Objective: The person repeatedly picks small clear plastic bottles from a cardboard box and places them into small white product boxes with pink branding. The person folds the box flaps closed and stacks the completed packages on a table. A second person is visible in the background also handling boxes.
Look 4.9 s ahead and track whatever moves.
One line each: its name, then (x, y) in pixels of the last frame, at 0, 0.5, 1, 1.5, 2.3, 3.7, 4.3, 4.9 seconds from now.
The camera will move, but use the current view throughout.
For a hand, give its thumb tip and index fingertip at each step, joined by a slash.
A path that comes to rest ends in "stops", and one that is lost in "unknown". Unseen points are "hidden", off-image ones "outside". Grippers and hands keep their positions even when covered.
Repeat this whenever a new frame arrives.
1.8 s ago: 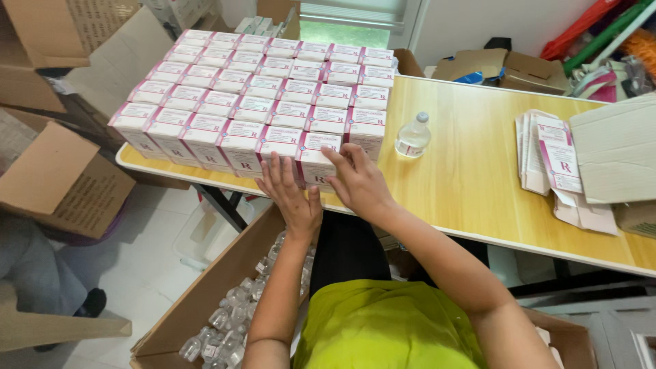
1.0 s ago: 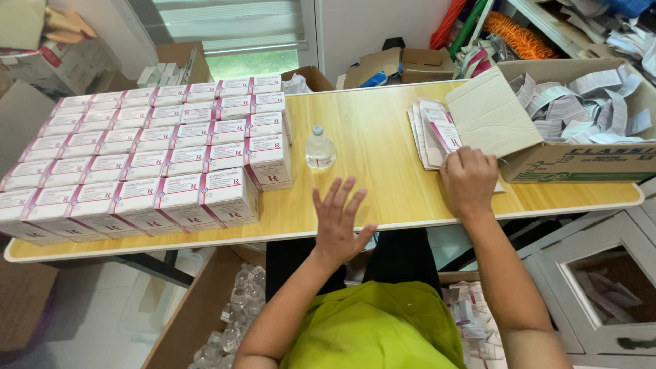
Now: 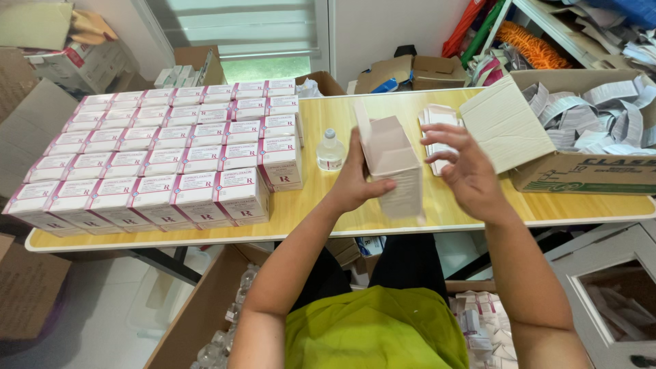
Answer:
white and pink folding carton: (393, 167) (393, 183) (398, 187) (391, 194) (387, 190) (404, 154) stops
folded paper leaflet: hidden hidden hidden hidden hidden hidden (598, 90) (363, 191)
left hand: (396, 185)/(377, 122) (375, 153)/(353, 122) (405, 204)/(393, 162) (398, 209)/(377, 159) (377, 167)/(365, 141) (365, 171)/(351, 137) (362, 170)/(340, 135) (340, 158)/(335, 137)
right hand: (440, 167)/(431, 137) (403, 163)/(404, 134) (431, 129)/(419, 123) (417, 178)/(412, 170) (421, 188)/(416, 148) (570, 145)/(568, 134) (627, 77)/(639, 79) (368, 188)/(366, 183)

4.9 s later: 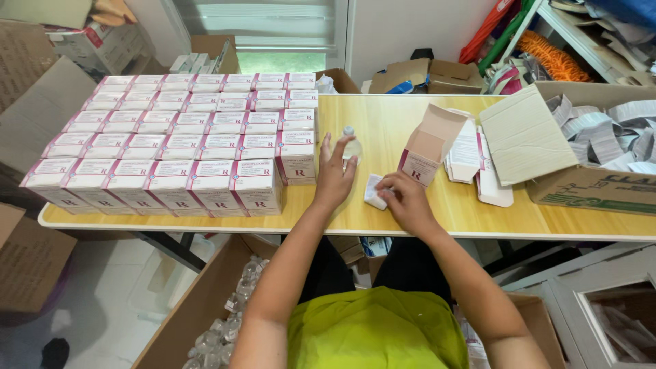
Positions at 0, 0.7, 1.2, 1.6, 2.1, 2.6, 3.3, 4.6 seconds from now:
small clear plastic bottle: (350, 148) (359, 162) (364, 183) (364, 183) (364, 183) (370, 185) stops
folded paper leaflet: (376, 192) (389, 199) (349, 198) (351, 202) (347, 203) (363, 199) (356, 195) (371, 197)
left hand: (355, 157)/(351, 135) (367, 180)/(374, 159) (354, 192)/(353, 187) (351, 166)/(349, 167) (344, 144)/(362, 149) (360, 164)/(356, 146) (317, 157)/(319, 139) (373, 184)/(366, 164)
right hand: (381, 189)/(380, 183) (393, 201)/(400, 197) (355, 228)/(356, 218) (378, 204)/(389, 183) (363, 222)/(381, 175) (359, 203)/(380, 170) (359, 202)/(379, 170) (357, 215)/(379, 167)

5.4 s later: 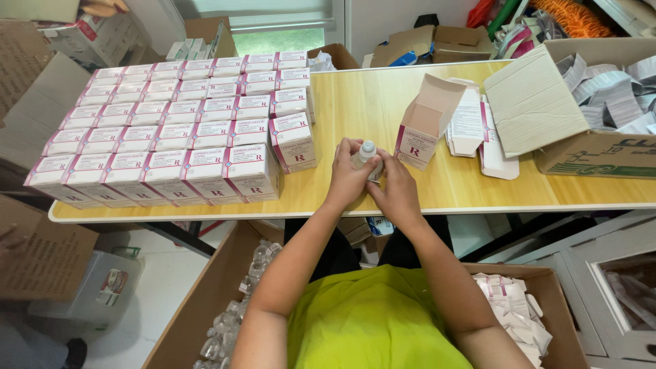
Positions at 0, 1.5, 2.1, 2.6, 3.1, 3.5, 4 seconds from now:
small clear plastic bottle: (367, 162) (452, 131) (438, 137) (435, 139) (439, 140) (440, 149) (433, 156)
folded paper leaflet: (374, 172) (431, 143) (418, 152) (420, 143) (422, 132) (419, 149) hidden
left hand: (378, 157)/(362, 147) (410, 147)/(408, 122) (410, 157)/(411, 139) (413, 160)/(413, 136) (420, 161)/(408, 131) (415, 168)/(414, 134) (419, 160)/(413, 140)
right hand: (365, 183)/(376, 149) (452, 153)/(450, 125) (425, 154)/(453, 124) (435, 162)/(444, 118) (436, 157)/(439, 120) (435, 170)/(442, 125) (435, 173)/(429, 133)

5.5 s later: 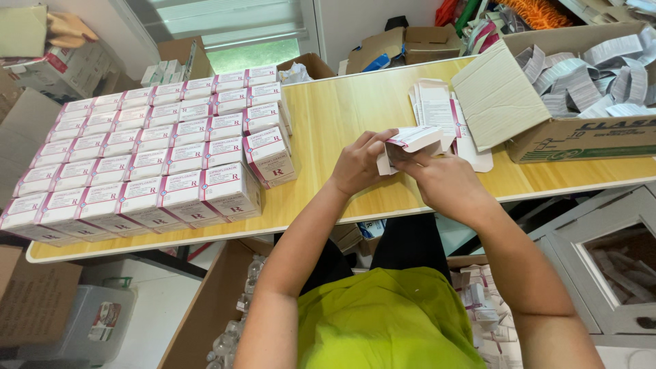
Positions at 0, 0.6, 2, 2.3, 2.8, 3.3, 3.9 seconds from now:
left hand: (396, 172)/(387, 144) (396, 175)/(389, 144) (389, 175)/(394, 131) (391, 176)/(393, 131) (388, 177)/(391, 136) (393, 177)/(390, 138) (393, 170)/(388, 130)
right hand: (421, 177)/(396, 165) (427, 179)/(396, 166) (406, 166)/(392, 152) (401, 171)/(387, 150) (406, 176)/(391, 164) (406, 190)/(393, 164) (407, 187)/(397, 164)

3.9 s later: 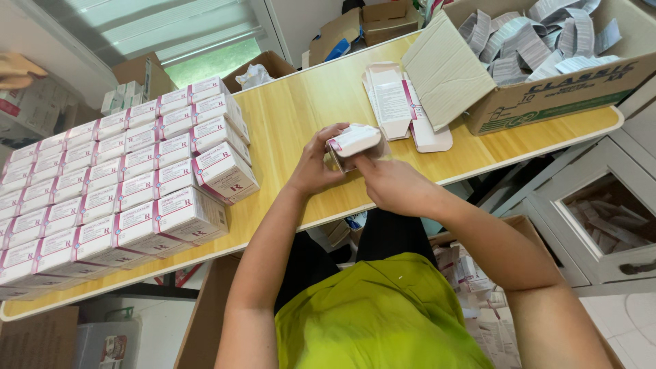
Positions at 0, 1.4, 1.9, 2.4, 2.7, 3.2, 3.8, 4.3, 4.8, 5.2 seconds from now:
white and pink folding carton: (355, 148) (356, 136) (359, 137) (358, 132) (351, 152) (253, 187) (278, 197) stops
left hand: (356, 168)/(342, 129) (348, 156)/(336, 121) (348, 155)/(334, 120) (347, 156)/(327, 119) (328, 183)/(319, 154) (226, 214)/(183, 199) (226, 222)/(174, 201) (170, 344)/(143, 342) outside outside
right hand: (371, 184)/(356, 162) (362, 128)/(355, 113) (350, 115)/(353, 107) (360, 144)/(358, 132) (343, 170)/(337, 150) (242, 211)/(224, 188) (233, 217)/(219, 201) (173, 364)/outside outside outside

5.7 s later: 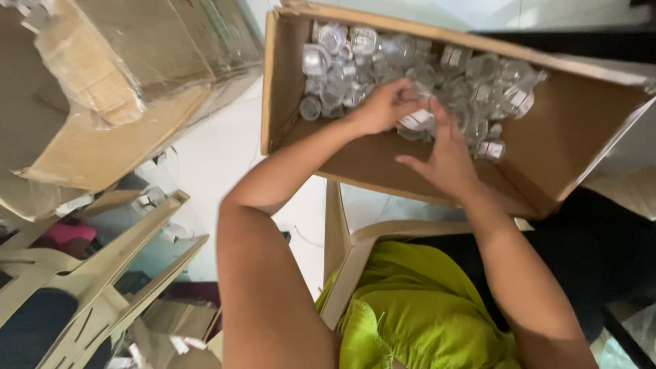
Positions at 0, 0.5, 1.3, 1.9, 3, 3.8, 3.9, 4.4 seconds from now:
small clear plastic bottle: (416, 113) (483, 128) outside hidden hidden hidden hidden hidden
left hand: (420, 106)/(408, 98) (411, 71)/(436, 41) (644, 188)/(609, 153) outside outside unknown
right hand: (404, 159)/(438, 102) (470, 147)/(510, 115) (608, 290)/(648, 285) outside outside outside outside unknown

